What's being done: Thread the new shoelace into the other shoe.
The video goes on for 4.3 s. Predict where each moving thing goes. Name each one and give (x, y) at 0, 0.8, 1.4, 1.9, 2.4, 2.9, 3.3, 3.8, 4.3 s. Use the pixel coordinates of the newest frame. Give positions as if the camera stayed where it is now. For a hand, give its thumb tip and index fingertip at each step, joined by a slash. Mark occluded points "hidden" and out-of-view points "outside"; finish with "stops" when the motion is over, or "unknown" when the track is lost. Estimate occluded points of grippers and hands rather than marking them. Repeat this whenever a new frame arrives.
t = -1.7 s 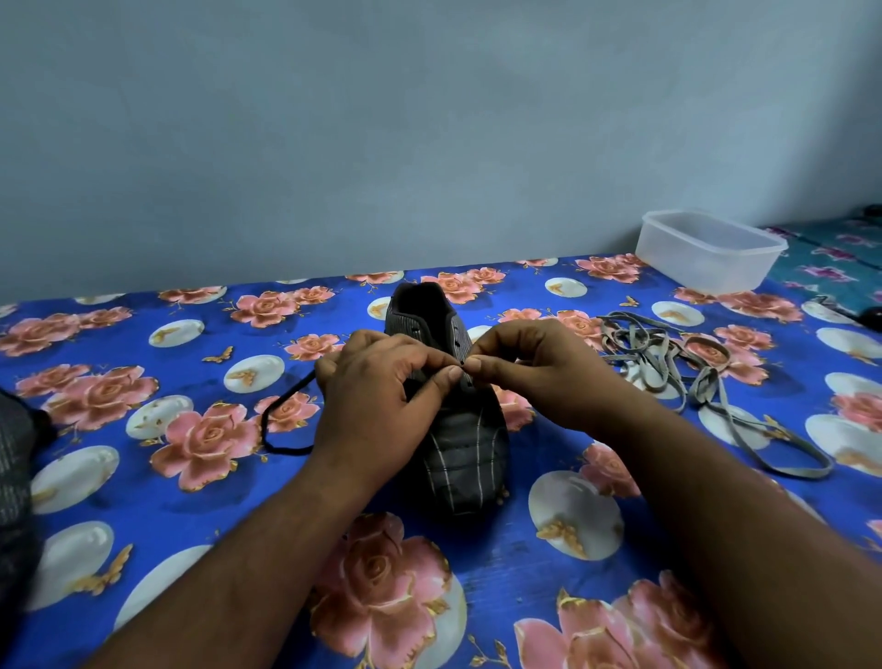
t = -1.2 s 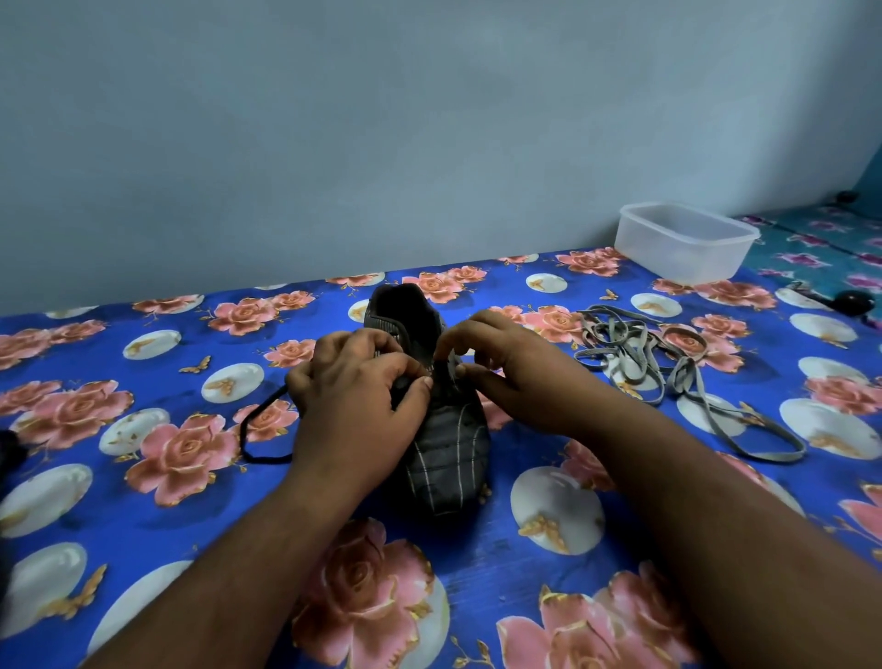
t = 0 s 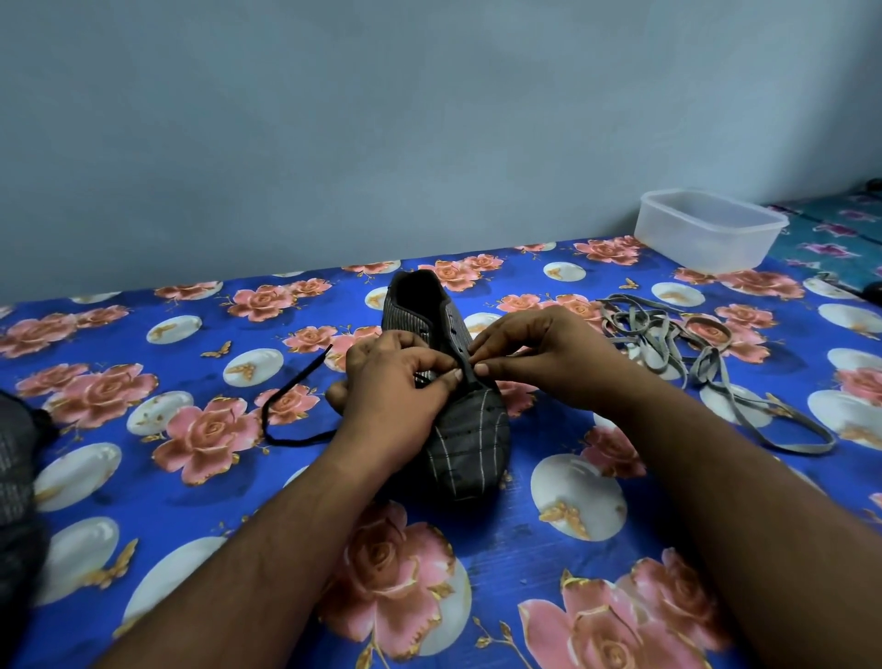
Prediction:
black shoe with white stitching: (455, 400) (448, 386) (446, 385) (446, 386) (444, 386) (457, 395) (457, 397) (445, 389) (445, 387)
black shoelace: (269, 414) (510, 367) (514, 336) (485, 358) (492, 352) (478, 368) (471, 367) (471, 364) (477, 364)
left hand: (458, 365)/(457, 368) (423, 399)/(395, 323) (423, 401)/(398, 324) (415, 385)/(409, 380) (408, 381)/(405, 381) (459, 361)/(453, 377) (457, 363)/(454, 381) (415, 367)/(403, 364) (403, 368)/(398, 370)
right hand: (480, 372)/(478, 364) (514, 319)/(519, 309) (579, 286)/(582, 288) (493, 354)/(499, 353) (524, 326)/(528, 326) (482, 361)/(484, 361) (476, 368)/(475, 361) (482, 364)/(486, 365) (491, 359)/(482, 357)

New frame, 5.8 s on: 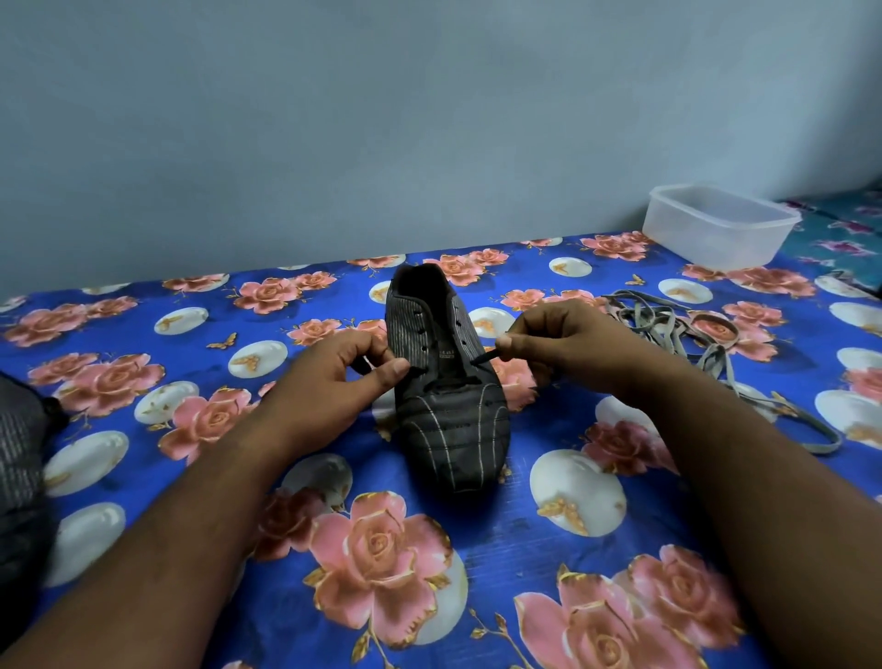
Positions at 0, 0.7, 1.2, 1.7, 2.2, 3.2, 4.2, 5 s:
black shoe with white stitching: (446, 381) (452, 381) (450, 383) (464, 394) stops
black shoelace: (484, 357) (520, 340) (482, 364) (479, 343) (472, 348) (489, 349) (514, 336) (472, 335)
left hand: (404, 364)/(395, 375) (454, 352)/(402, 319) (436, 346)/(398, 314) (472, 348)/(484, 337) (475, 354)/(476, 353) (472, 350)/(471, 355) (475, 360)/(472, 362) (474, 348)/(475, 344)
right hand: (496, 338)/(507, 358) (626, 228)/(646, 251) (500, 369)/(497, 367) (491, 342)/(485, 333) (472, 339)/(497, 384) (498, 332)/(512, 384) (608, 270)/(611, 280) (474, 334)/(472, 343)

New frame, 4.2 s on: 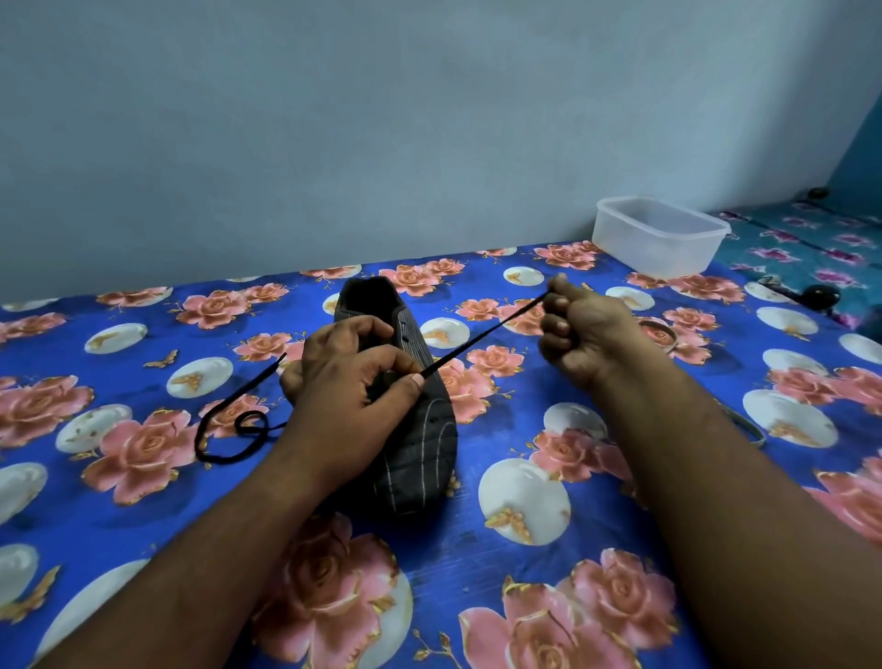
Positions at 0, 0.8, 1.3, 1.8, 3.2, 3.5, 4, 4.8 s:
black shoelace: (466, 346) (418, 348) (459, 337) (464, 340) (467, 335) (486, 337) (490, 378) (437, 347)
left hand: (419, 374)/(419, 375) (417, 362)/(422, 357) (421, 368)/(424, 375) (418, 367)/(420, 375) (427, 376)/(424, 377) (428, 380)/(425, 383) (440, 385)/(423, 380) (436, 369)/(429, 377)
right hand: (553, 281)/(555, 290) (420, 347)/(420, 355) (501, 285)/(507, 297) (510, 278)/(522, 302) (518, 285)/(520, 293) (583, 266)/(587, 277) (552, 259)/(549, 267) (466, 271)/(458, 288)

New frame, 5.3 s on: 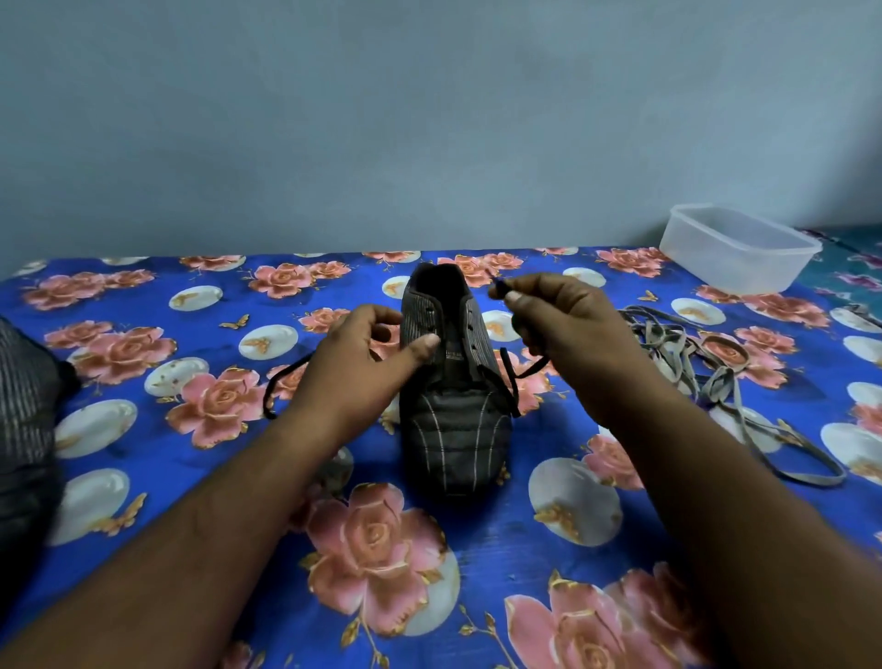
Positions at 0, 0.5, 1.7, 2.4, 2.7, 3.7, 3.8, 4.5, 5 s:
black shoelace: (515, 375) (271, 394) (441, 350) (454, 364) (443, 353) (410, 342) (414, 349) (407, 342) (432, 354)
left hand: (430, 336)/(404, 318) (447, 345)/(411, 314) (427, 343)/(429, 346) (430, 341)/(429, 349) (383, 325)/(391, 331) (317, 308)/(312, 313) (359, 305)/(352, 305) (326, 316)/(316, 319) (418, 345)/(409, 352)
right hand: (512, 297)/(494, 297) (461, 352)/(459, 348) (450, 351)/(443, 352) (465, 328)/(455, 312) (480, 340)/(468, 300) (481, 342)/(469, 300) (481, 342)/(469, 300) (480, 344)/(469, 299) (459, 358)/(457, 348)

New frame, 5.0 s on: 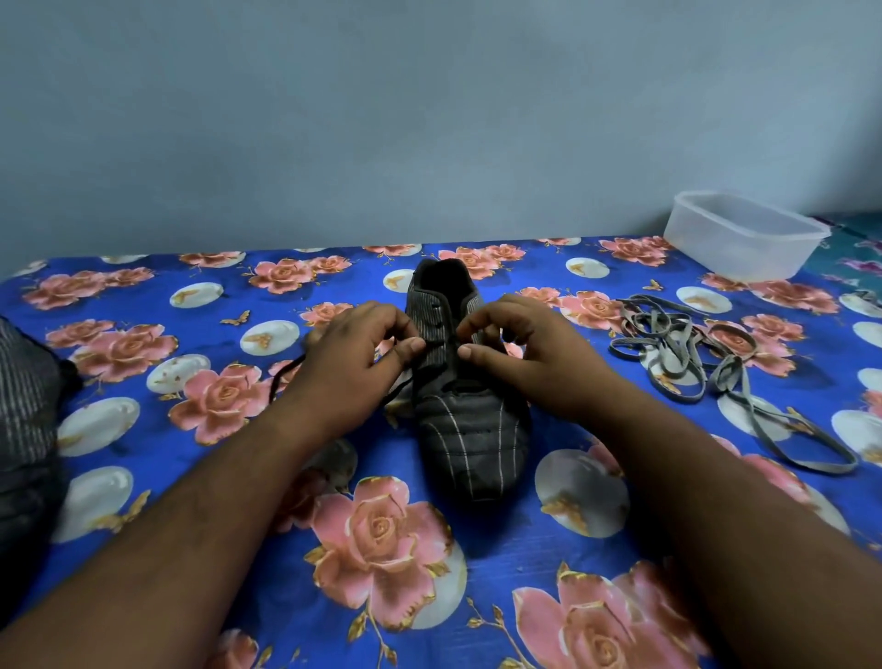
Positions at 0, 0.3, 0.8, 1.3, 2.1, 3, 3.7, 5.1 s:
black shoelace: (436, 346) (426, 341) (430, 343) (427, 341) (433, 343) (492, 323) (529, 337) (483, 322)
left hand: (420, 337)/(411, 344) (417, 307)/(408, 349) (419, 332)/(412, 346) (416, 317)/(398, 336) (423, 345)/(397, 384) (453, 367)/(458, 371) (479, 360)/(472, 370) (464, 329)/(468, 326)
right hand: (462, 350)/(460, 340) (457, 348)/(456, 351) (454, 341)/(453, 347) (460, 346)/(452, 341) (452, 359)/(448, 336) (576, 238)/(552, 258) (654, 269)/(637, 272) (496, 313)/(499, 314)

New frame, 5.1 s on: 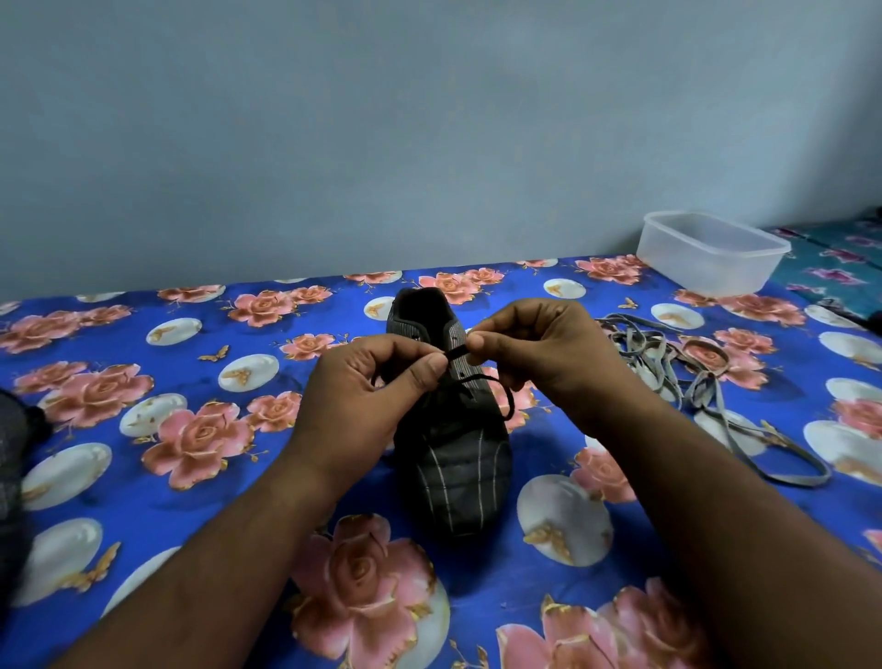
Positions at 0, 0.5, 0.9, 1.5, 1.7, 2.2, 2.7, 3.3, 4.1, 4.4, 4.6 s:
black shoelace: (458, 353) (476, 377) (460, 369) (479, 384) (479, 390) (482, 399) (489, 397) (478, 369) (474, 371) (444, 383) (450, 379)
left hand: (439, 361)/(442, 358) (442, 355)/(442, 358) (454, 368)/(450, 361) (444, 363)/(441, 361) (448, 367)/(447, 363) (446, 373)/(439, 382) (450, 368)/(449, 358) (394, 383)/(389, 385) (379, 368)/(374, 374) (404, 382)/(400, 386) (399, 380)/(394, 389)
right hand: (469, 344)/(473, 344) (469, 343)/(461, 337) (465, 359)/(441, 346) (472, 361)/(458, 342) (471, 367)/(456, 341) (468, 381)/(463, 370) (474, 367)/(473, 368) (526, 325)/(528, 307) (559, 321)/(557, 307) (479, 373)/(478, 368) (500, 351)/(500, 350)

